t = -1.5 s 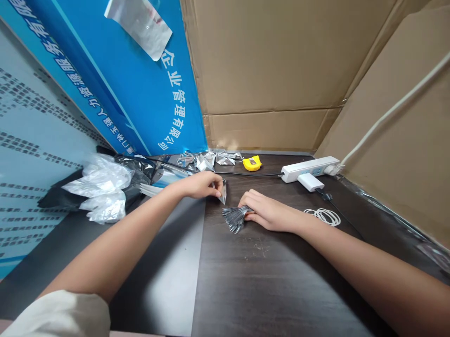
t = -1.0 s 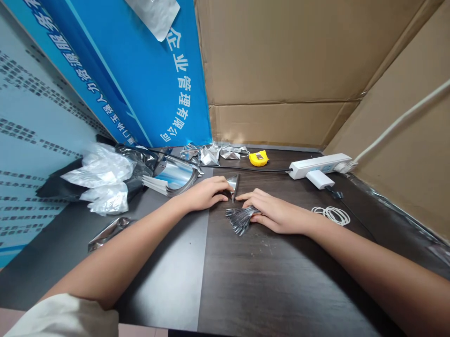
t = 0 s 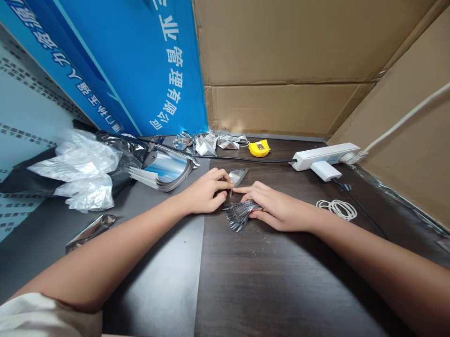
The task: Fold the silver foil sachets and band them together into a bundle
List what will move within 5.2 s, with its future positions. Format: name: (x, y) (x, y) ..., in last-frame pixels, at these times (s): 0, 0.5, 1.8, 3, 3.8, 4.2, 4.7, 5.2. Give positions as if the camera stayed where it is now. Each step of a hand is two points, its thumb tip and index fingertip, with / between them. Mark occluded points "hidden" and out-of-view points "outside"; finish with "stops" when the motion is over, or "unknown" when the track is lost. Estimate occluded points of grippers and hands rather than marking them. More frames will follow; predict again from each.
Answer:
bundle of folded silver foil sachets: (240, 214) (245, 210) (248, 206) (242, 203) stops
silver foil sachet: (237, 178) (237, 182) (234, 184) (239, 184) (237, 188) hidden hidden hidden
left hand: (226, 192)/(234, 193) (228, 188)/(227, 192) (226, 187)/(224, 186) (227, 187)/(229, 184) (232, 189)/(235, 192) (231, 190)/(236, 194) (231, 185)/(232, 187) (231, 146)/(228, 144)
right hand: (250, 213)/(244, 210) (256, 210)/(249, 205) (259, 206)/(251, 202) (253, 204)/(247, 196) (251, 203)/(239, 189) (249, 203)/(237, 189) (250, 201)/(243, 198) (253, 201)/(247, 200)

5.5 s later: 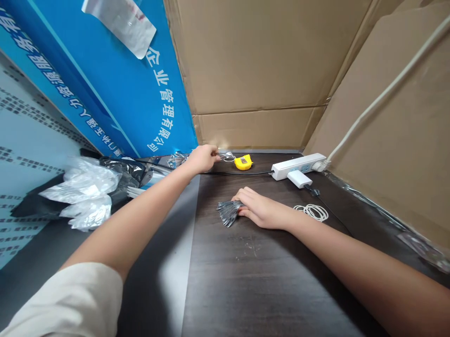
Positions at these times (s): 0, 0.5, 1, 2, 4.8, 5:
bundle of folded silver foil sachets: (229, 212) (233, 218) (236, 222) (239, 219) (238, 231) (238, 239)
silver foil sachet: (221, 155) (217, 198) (220, 201) (220, 203) (216, 209) (216, 215)
left hand: (218, 160)/(217, 161) (210, 203)/(212, 208) (213, 206)/(216, 209) (211, 208)/(215, 212) unknown
right hand: (240, 209)/(235, 209) (242, 214)/(234, 213) (243, 219)/(234, 216) (247, 217)/(237, 211) (246, 231)/(229, 219) (246, 238)/(228, 227)

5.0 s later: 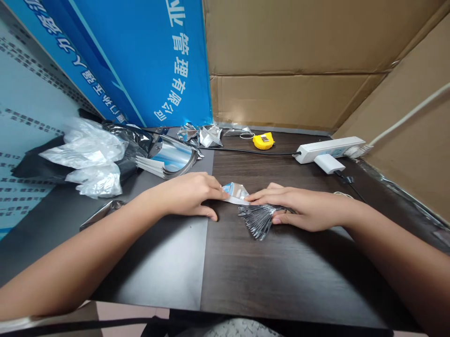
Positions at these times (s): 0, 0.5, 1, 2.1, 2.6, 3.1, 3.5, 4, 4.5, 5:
bundle of folded silver foil sachets: (259, 220) (256, 244) (262, 269) (249, 281) (248, 281) (249, 280) (247, 282) stops
silver foil sachet: (236, 194) (224, 214) (223, 249) (210, 257) (210, 255) (212, 252) (210, 252) (210, 251) stops
left hand: (218, 217)/(226, 202) (205, 222)/(211, 222) (201, 324)/(208, 271) (188, 274)/(193, 279) (189, 276)/(194, 281) (190, 276)/(195, 280) (189, 273)/(195, 274) (188, 267)/(192, 274) (188, 265)/(190, 270) (193, 261)/(189, 269)
right hand: (269, 220)/(246, 207) (264, 242)/(239, 230) (271, 266)/(246, 259) (259, 273)/(231, 271) (260, 273)/(236, 273) (262, 272)/(235, 266) (258, 275)/(232, 270) (259, 279)/(229, 269) (259, 277)/(231, 270) (256, 277)/(229, 270)

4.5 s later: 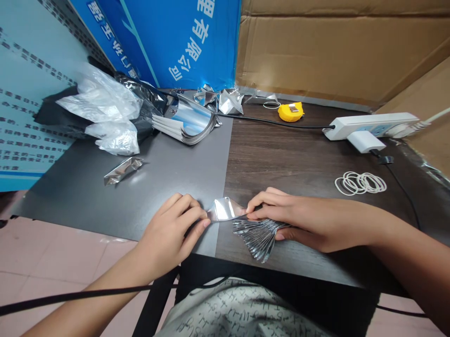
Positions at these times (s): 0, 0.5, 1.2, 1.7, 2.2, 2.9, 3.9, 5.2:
bundle of folded silver foil sachets: (259, 237) (258, 236) (258, 236) (256, 235) (255, 232) (254, 222) (259, 205) (262, 202)
silver foil sachet: (226, 209) (226, 209) (225, 207) (224, 198) (226, 193) (236, 185) (251, 173) (242, 169)
left hand: (204, 219)/(205, 224) (209, 217)/(203, 223) (209, 215)/(201, 223) (206, 203)/(202, 204) (205, 195)/(202, 201) (217, 184)/(221, 184) (241, 177)/(249, 178) (227, 172)/(232, 173)
right hand: (274, 235)/(246, 228) (271, 235)/(244, 227) (270, 236)/(241, 223) (270, 235)/(238, 215) (270, 233)/(239, 206) (268, 224)/(243, 197) (273, 208)/(252, 189) (277, 207)/(251, 180)

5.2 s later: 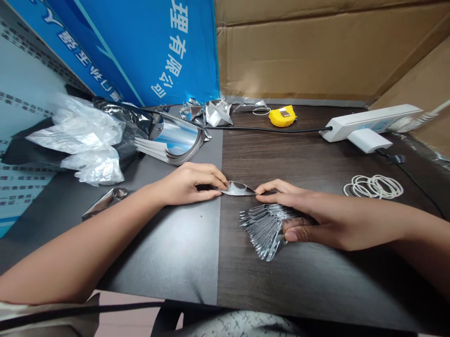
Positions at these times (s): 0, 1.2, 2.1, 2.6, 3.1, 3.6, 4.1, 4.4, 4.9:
bundle of folded silver foil sachets: (266, 229) (251, 217) (248, 211) (247, 209) (247, 212) (244, 213) (243, 213) (246, 211) (247, 209)
left hand: (221, 195)/(228, 194) (241, 195)/(236, 195) (241, 195)/(241, 196) (238, 195)/(241, 196) (243, 203)/(246, 201) (248, 209)/(241, 202) (243, 203)/(239, 202) (242, 204)/(241, 201) (240, 201)/(241, 201)
right hand: (284, 235)/(249, 201) (264, 221)/(252, 210) (258, 215)/(237, 184) (259, 215)/(237, 182) (258, 212)/(235, 188) (255, 212)/(233, 185) (255, 211)/(233, 182) (257, 209)/(238, 179) (261, 205)/(246, 169)

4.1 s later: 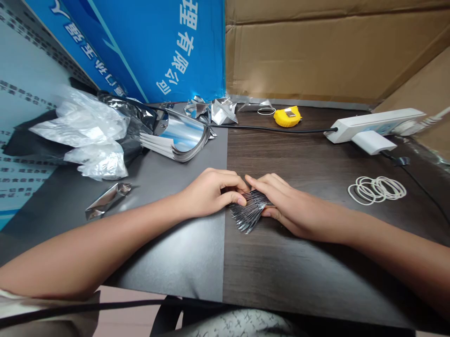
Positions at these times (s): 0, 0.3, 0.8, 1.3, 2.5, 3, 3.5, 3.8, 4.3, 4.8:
bundle of folded silver foil sachets: (249, 211) (252, 209) (253, 207) (252, 206) (257, 199) (264, 188) (276, 175) (285, 178) (285, 189) (284, 192)
silver foil sachet: (224, 110) (224, 110) (224, 110) (224, 110) (224, 110) (231, 105) (239, 104) (257, 170) (262, 164) (263, 170)
left hand: (250, 201)/(245, 200) (248, 201)/(247, 199) (247, 199)/(247, 198) (247, 199)/(247, 198) (240, 179)/(243, 178) (223, 118)/(232, 113) (234, 113)/(239, 120) (252, 169)/(262, 178) (246, 181)/(255, 190) (252, 185)/(247, 188)
right hand: (261, 209)/(240, 179) (263, 208)/(244, 177) (266, 203)/(253, 167) (265, 205)/(255, 166) (272, 192)/(263, 195) (280, 182)/(276, 185) (291, 170)/(289, 172) (298, 172)/(292, 172) (299, 181)/(292, 182) (297, 187)/(274, 176)

